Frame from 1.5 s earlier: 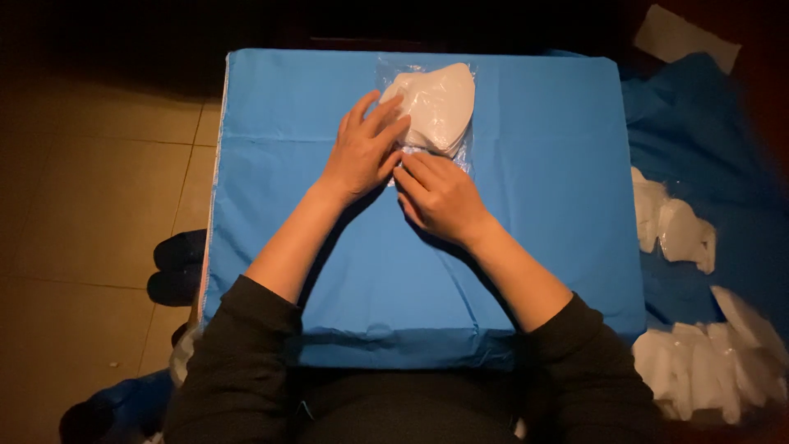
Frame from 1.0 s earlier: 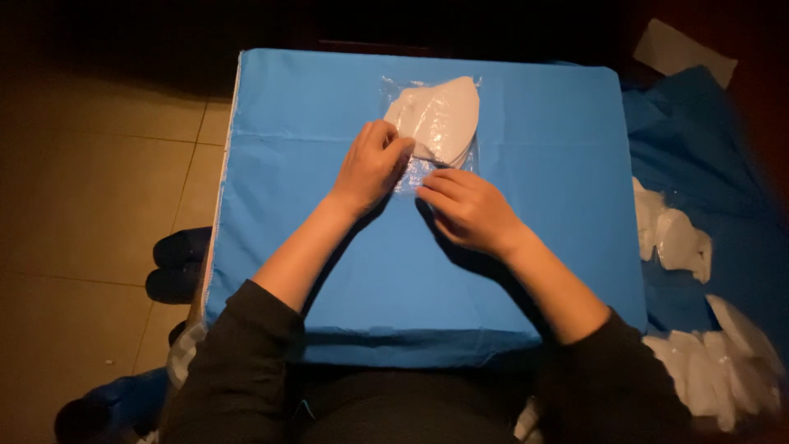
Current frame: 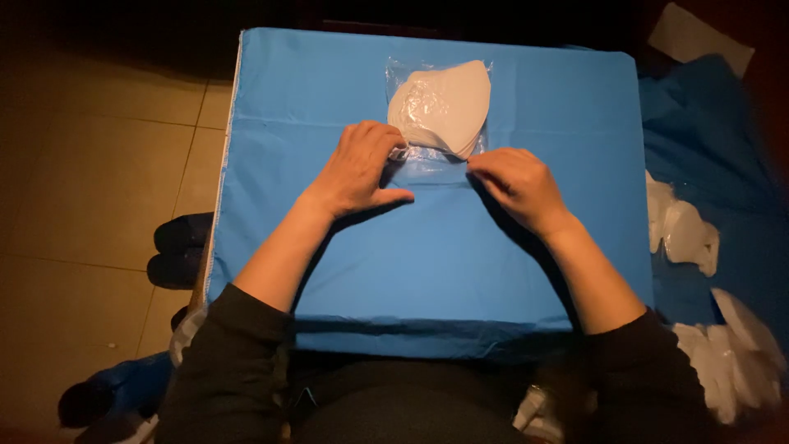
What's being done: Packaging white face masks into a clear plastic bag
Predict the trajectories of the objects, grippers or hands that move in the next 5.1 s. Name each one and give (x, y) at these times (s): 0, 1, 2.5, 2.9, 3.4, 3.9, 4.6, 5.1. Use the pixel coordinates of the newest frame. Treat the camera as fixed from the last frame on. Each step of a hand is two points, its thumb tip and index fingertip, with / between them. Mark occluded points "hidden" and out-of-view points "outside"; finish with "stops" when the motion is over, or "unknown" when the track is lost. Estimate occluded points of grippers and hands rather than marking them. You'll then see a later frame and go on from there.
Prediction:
clear plastic packet of white masks: (441, 113) (442, 112) (671, 344) (631, 364) (631, 364) (631, 364) (631, 364) hidden
clear plastic bag: (658, 207) (658, 207) (658, 207) (658, 207) (658, 207) (649, 200) (674, 93) (468, 128)
stack of white face masks: (658, 207) (658, 207) (658, 207) (658, 207) (658, 207) (648, 200) (677, 100) (469, 126)
left hand: (418, 199)/(401, 148) (416, 144)/(400, 120) (464, 152)/(471, 138) (468, 158)/(473, 141) (462, 160)/(467, 144) (452, 165)/(458, 147) (446, 143)/(455, 135) (425, 86)/(431, 80)
right hand: (478, 170)/(467, 167) (476, 140)/(483, 136) (602, 362)/(627, 358) (646, 223)/(644, 208) (631, 208)/(629, 197) (633, 215)/(631, 211) (697, 147)/(724, 80) (491, 151)/(500, 96)

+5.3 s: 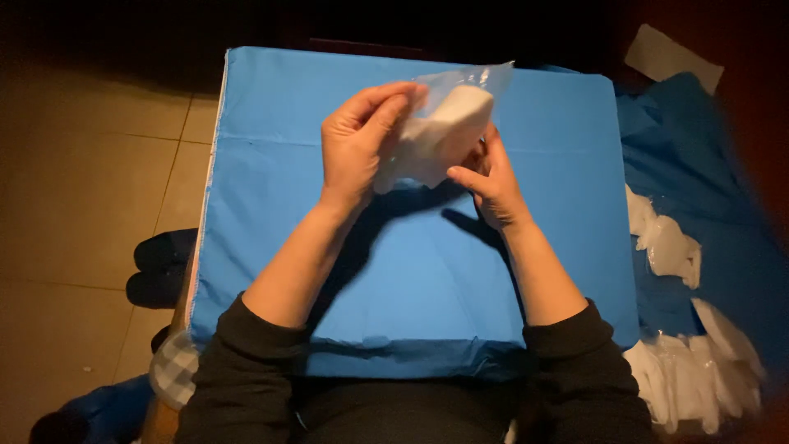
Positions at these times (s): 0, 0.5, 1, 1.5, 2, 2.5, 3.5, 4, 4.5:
clear plastic bag: (438, 127) (347, 68) (305, 138) (294, 136) (294, 136) (287, 133) (290, 125) stops
stack of white face masks: (440, 138) (462, 141) (547, 137) (528, 135) (527, 136) (534, 133) stops
white folded face mask: hidden hidden hidden hidden hidden hidden (548, 121) (456, 143) (438, 149)
left hand: (403, 96)/(408, 82) (271, 6)/(280, 13) (281, 74)/(240, 47) (460, 173)/(441, 122) (431, 165)/(418, 127) (343, 153)/(348, 114) (385, 154)/(397, 137) (424, 172)/(402, 115) (381, 152)/(389, 142)
right hand: (442, 175)/(471, 108) (485, 154)/(501, 105) (568, 132)/(597, 112) (568, 124)/(587, 113) (533, 154)/(565, 134) (554, 148)/(583, 125) (582, 142)/(583, 131) (489, 155)/(494, 144) (466, 163)/(462, 146)

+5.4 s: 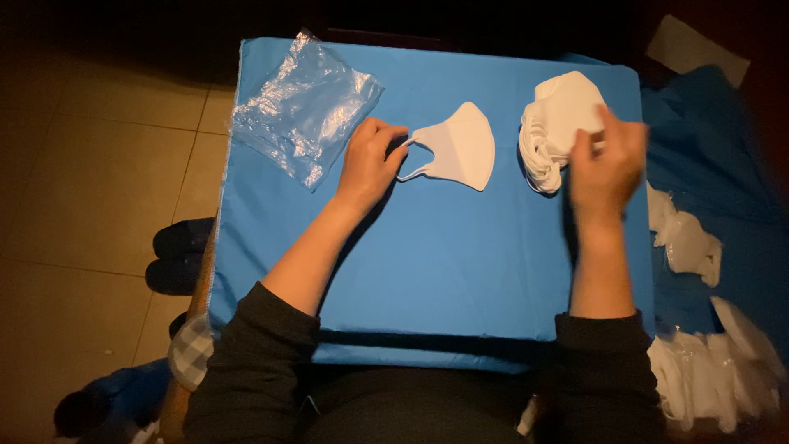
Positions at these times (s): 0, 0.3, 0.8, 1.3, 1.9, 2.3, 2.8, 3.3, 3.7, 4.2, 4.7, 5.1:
white folded face mask: (570, 112) (570, 112) (573, 111) (574, 112) (481, 133) (462, 137) (463, 145) (464, 154) (464, 154) (464, 154) (464, 154) hidden
white folded face mask: hidden hidden hidden hidden hidden (573, 116) (573, 116) (573, 116) (574, 111) (580, 106) (488, 123) (465, 141)
left hand: (405, 149)/(405, 133) (406, 144)/(405, 127) (406, 145)/(403, 126) (406, 144)/(405, 127) (433, 159)/(422, 106) (401, 137)/(407, 118) (403, 151)/(407, 138) (411, 145)/(407, 129) (408, 143)/(405, 127) (409, 141)/(406, 125) (415, 138)/(415, 107) (405, 148)/(412, 131)
right hand: (586, 130)/(602, 110) (584, 142)/(612, 118) (581, 143)/(614, 112) (606, 132)/(606, 128) (506, 159)/(519, 128) (491, 157)/(503, 124) (486, 168)/(478, 155) (585, 136)/(610, 107) (577, 142)/(612, 114) (614, 130)/(616, 122) (512, 152)/(532, 114) (494, 159)/(500, 127)

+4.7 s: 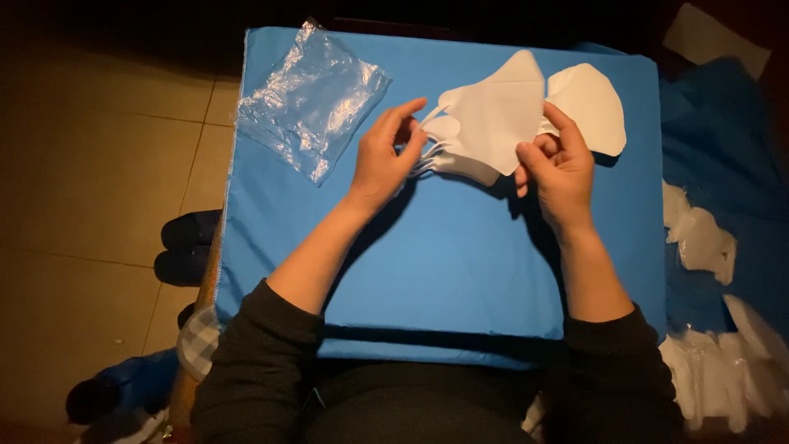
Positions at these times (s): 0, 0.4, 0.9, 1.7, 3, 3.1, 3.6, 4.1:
white folded face mask: (498, 116) (473, 135) (470, 140) (474, 161) (474, 161) (474, 161) hidden hidden
white folded face mask: (587, 109) (587, 109) (587, 109) (586, 105) (498, 119) (492, 118) (468, 137) (467, 140)
left hand: (421, 131)/(422, 98) (412, 141)/(419, 123) (414, 150)/(414, 129) (412, 130)/(413, 122) (445, 158)/(432, 101) (428, 138)/(425, 100) (415, 143)/(418, 125) (410, 145)/(416, 130)
right hand: (522, 146)/(543, 106) (503, 152)/(510, 119) (498, 156)/(498, 140) (586, 138)/(625, 110) (532, 139)/(551, 115) (526, 142)/(545, 108) (501, 152)/(500, 127) (495, 155)/(492, 144)

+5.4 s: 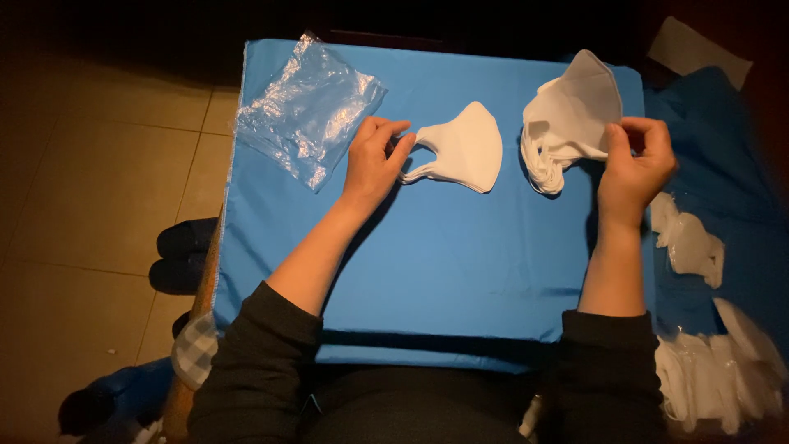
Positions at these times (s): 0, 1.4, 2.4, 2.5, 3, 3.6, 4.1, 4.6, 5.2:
white folded face mask: (579, 106) (466, 144) (479, 138) (479, 138) (479, 138) (479, 138) (479, 138) hidden hidden
white folded face mask: hidden (577, 117) (577, 117) (576, 114) (578, 113) (577, 115) (497, 137) (473, 140) (467, 145)
left hand: (409, 138)/(409, 125) (414, 148)/(414, 130) (414, 141)/(411, 124) (414, 141)/(412, 124) (412, 142)/(411, 125) (413, 143)/(411, 124) (457, 180)/(436, 110) (412, 137)/(417, 117) (420, 158)/(417, 134)
right hand: (615, 126)/(618, 125) (497, 162)/(498, 135) (583, 141)/(621, 113) (581, 142)/(614, 118) (605, 138)/(614, 118) (613, 134)/(610, 127) (529, 154)/(543, 129) (503, 158)/(515, 122) (492, 166)/(487, 149)

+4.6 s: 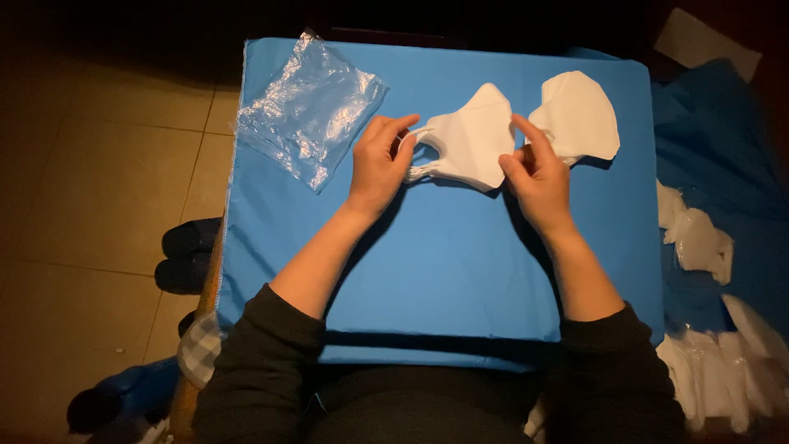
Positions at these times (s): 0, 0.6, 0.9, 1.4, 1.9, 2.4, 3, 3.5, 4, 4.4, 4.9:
white folded face mask: (581, 115) (581, 115) (581, 115) (581, 115) (581, 109) (587, 98) (491, 118) (469, 140) stops
left hand: (412, 136)/(417, 115) (420, 157)/(418, 132) (414, 153)/(416, 134) (412, 144)/(412, 124) (412, 143)/(413, 124) (420, 140)/(412, 115) (425, 142)/(421, 105) (413, 146)/(418, 127) (409, 150)/(415, 134) (419, 146)/(412, 124) (415, 142)/(412, 121)
right hand: (505, 155)/(516, 119) (493, 163)/(489, 146) (500, 159)/(500, 141) (588, 137)/(632, 111) (589, 139)/(618, 115) (622, 121)/(621, 116) (522, 147)/(541, 108) (498, 161)/(503, 127) (496, 164)/(487, 147) (594, 134)/(619, 106) (583, 140)/(616, 110)

